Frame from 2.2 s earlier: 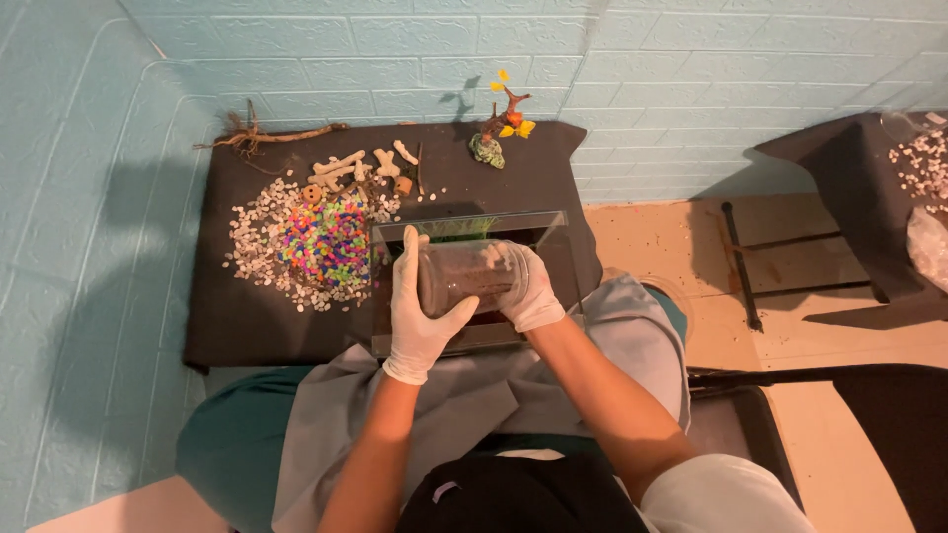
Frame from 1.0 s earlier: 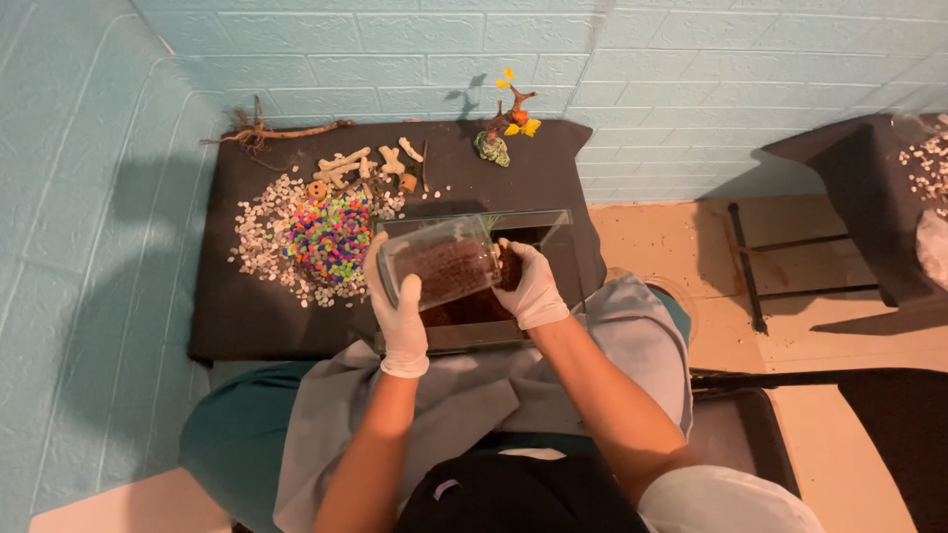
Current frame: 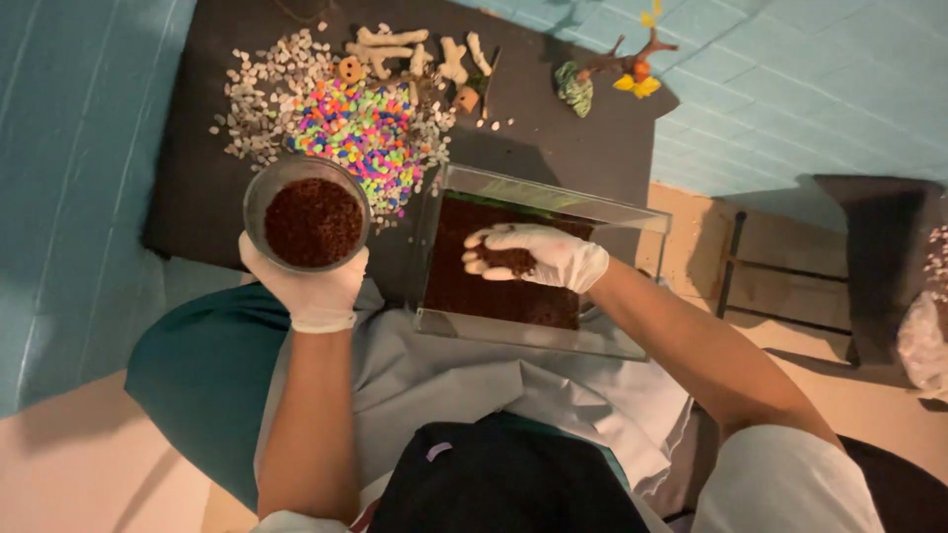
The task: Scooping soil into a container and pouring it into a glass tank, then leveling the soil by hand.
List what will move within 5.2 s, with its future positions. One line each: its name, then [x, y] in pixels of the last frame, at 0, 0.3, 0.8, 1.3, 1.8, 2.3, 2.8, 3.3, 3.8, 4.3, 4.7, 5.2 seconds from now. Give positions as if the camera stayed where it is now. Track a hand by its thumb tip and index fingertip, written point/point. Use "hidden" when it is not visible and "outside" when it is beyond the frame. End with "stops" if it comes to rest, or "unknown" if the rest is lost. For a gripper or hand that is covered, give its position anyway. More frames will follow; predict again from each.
clear plastic jar: [308, 218] [323, 222] [335, 221] [329, 221] [334, 218] [340, 213] [337, 213] [338, 213] [336, 213] [335, 210] stops
left hand: [257, 231]/[295, 201] [266, 218]/[304, 191] [283, 212]/[319, 189] [281, 214]/[318, 192] [276, 212]/[316, 186] [282, 207]/[316, 176] [277, 211]/[316, 179] [281, 214]/[314, 182] [282, 214]/[310, 183] [281, 212]/[311, 184] [281, 213]/[310, 184] [273, 210]/[298, 187]
right hand: [483, 237]/[471, 236] [472, 232]/[463, 226] [434, 244]/[429, 253] [483, 301]/[490, 316] [575, 318]/[579, 321] [463, 259]/[465, 268] [440, 210]/[429, 213] [427, 268]/[422, 276] [523, 312]/[524, 319] [558, 274]/[565, 272] [520, 253]/[530, 259] [436, 209]/[431, 210]

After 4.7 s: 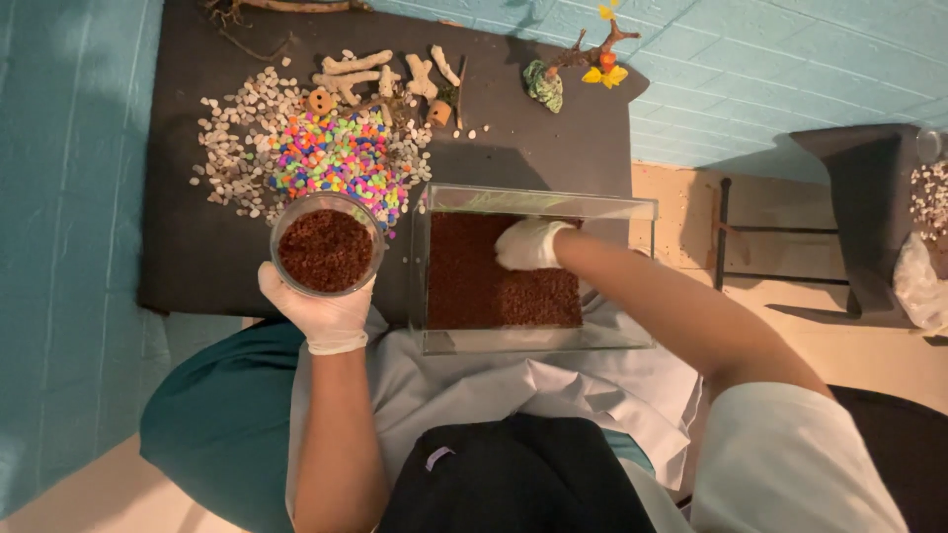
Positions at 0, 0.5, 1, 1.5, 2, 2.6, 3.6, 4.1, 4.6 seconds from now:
clear plastic jar: [327, 246] [321, 247] [319, 247] [321, 245] [315, 246] [380, 267] [591, 283] [599, 288] [596, 291]
left hand: [275, 257]/[299, 222] [267, 257]/[288, 229] [263, 259]/[289, 222] [264, 259]/[293, 221] [257, 260]/[294, 225] [303, 293]/[340, 265] [600, 300]/[539, 225] stops
right hand: [514, 257]/[525, 261] [426, 225]/[421, 226] [410, 267]/[412, 270] [435, 312]/[438, 318] [538, 292]/[545, 299] [576, 270]/[566, 261] [557, 200]/[547, 193] stops

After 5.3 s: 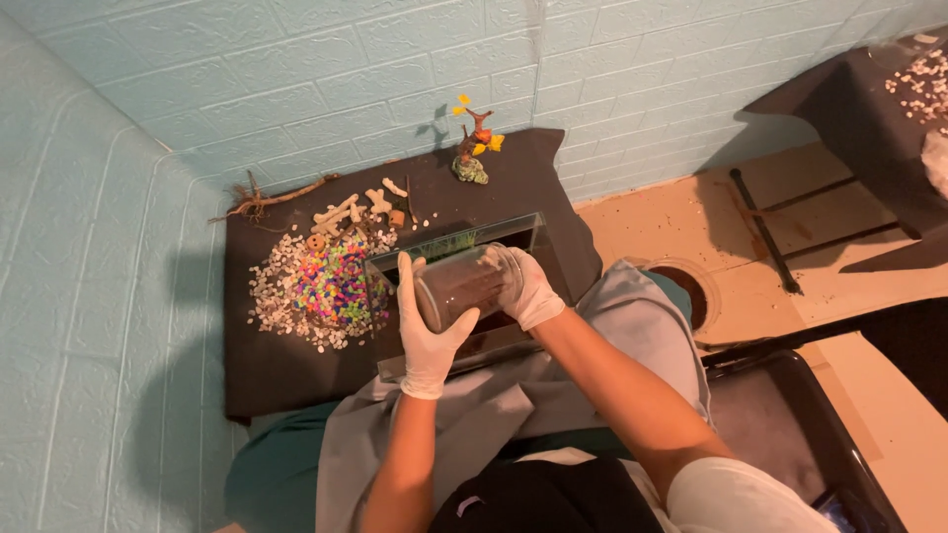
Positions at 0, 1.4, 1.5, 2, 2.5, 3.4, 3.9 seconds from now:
clear plastic jar: [465, 287] [444, 283] [446, 285] [454, 287] [459, 294] [438, 285] [437, 286]
left hand: [477, 308]/[399, 255] [423, 296]/[389, 267] [429, 296]/[391, 266] [452, 297]/[396, 258] [468, 303]/[408, 261] [410, 297]/[377, 270] [405, 300]/[375, 272]
right hand: [500, 245]/[489, 242] [507, 251]/[490, 250] [503, 255]/[485, 251] [486, 256]/[480, 262] [483, 292]/[484, 272] [503, 246]/[493, 253] [508, 276]/[498, 258]

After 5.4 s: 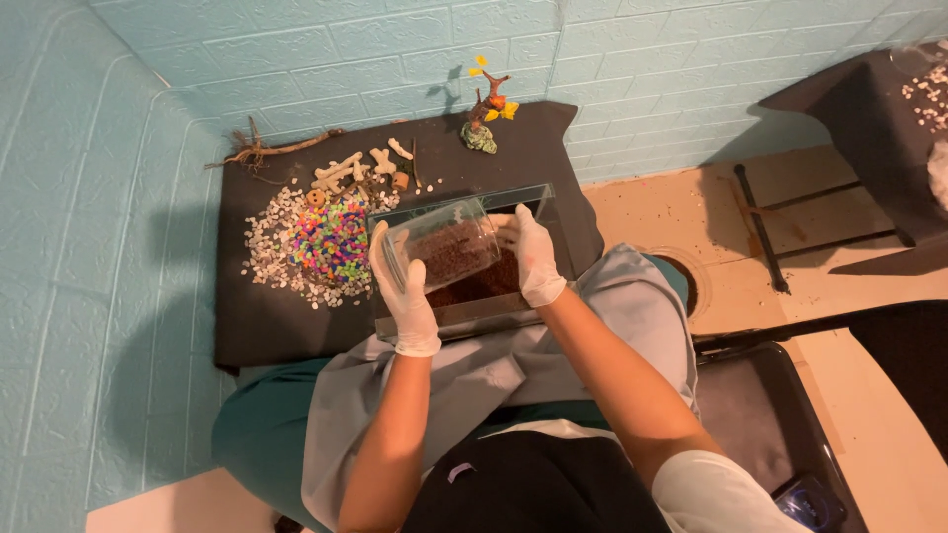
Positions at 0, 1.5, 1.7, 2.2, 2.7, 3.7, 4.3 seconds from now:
clear plastic jar: [444, 244] [474, 240] [475, 240] [476, 242] [469, 241] [323, 252] [287, 278]
left hand: [417, 259]/[383, 226] [480, 243]/[426, 203] [483, 243]/[430, 201] [487, 245]/[433, 202] [481, 245]/[428, 199] [265, 267]/[296, 251] [239, 289]/[265, 268]
right hand: [524, 209]/[494, 216] [504, 268]/[493, 236] [523, 239]/[501, 227] [504, 220]/[489, 226] [492, 222]/[485, 226] [468, 255]/[464, 253] [472, 317]/[482, 323]

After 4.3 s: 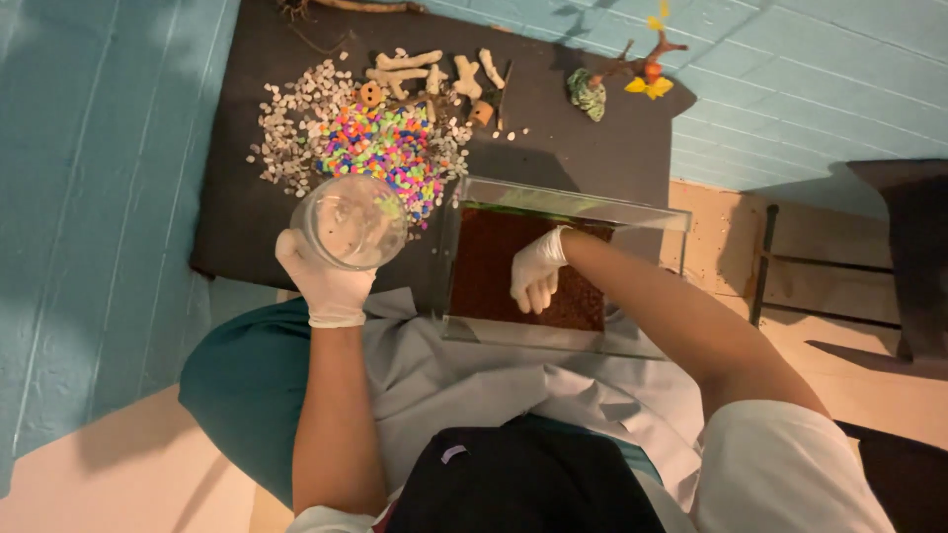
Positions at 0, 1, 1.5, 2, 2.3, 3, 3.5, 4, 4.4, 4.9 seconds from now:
right hand: [519, 309]/[522, 314] [584, 306]/[589, 311] [461, 287]/[466, 298] [515, 239]/[514, 243] [584, 287]/[600, 284] [461, 286]/[468, 299] [528, 281]/[530, 292] [545, 252]/[549, 255] [491, 260]/[472, 224] [572, 280]/[579, 274]

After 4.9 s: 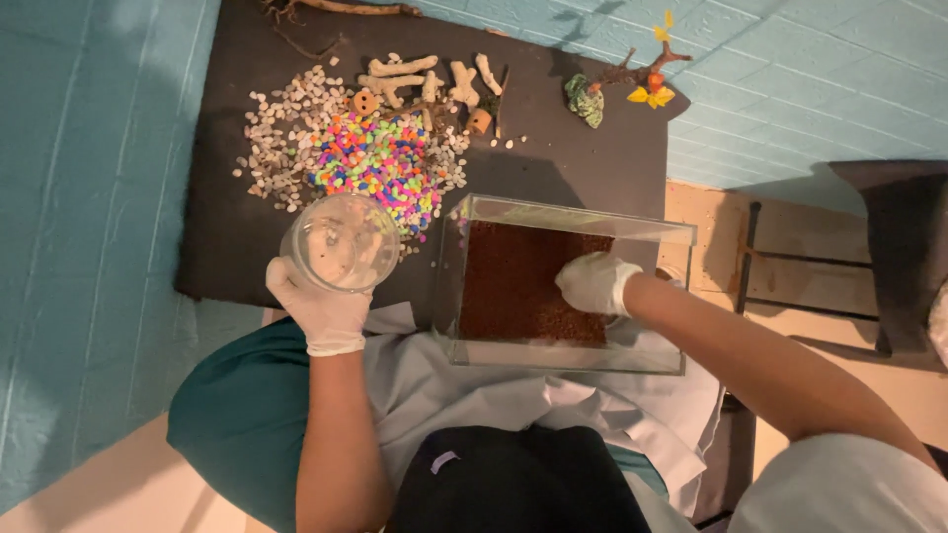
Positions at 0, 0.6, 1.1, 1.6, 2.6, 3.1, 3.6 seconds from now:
clear plastic jar: [342, 246] [339, 246] [335, 248] [335, 246] [541, 375] [747, 327] [789, 302]
left hand: [273, 246]/[307, 216] [275, 257]/[308, 215] [276, 254]/[309, 212] [285, 258]/[310, 226] [461, 351]/[540, 292] [487, 225]/[485, 180] [431, 268]/[434, 229]
right hand: [566, 291]/[573, 284] [446, 244]/[442, 242] [536, 316]/[537, 322] [582, 324]/[570, 292] [572, 524]/[683, 356] [695, 387]/[883, 239] [778, 349]/[928, 262]

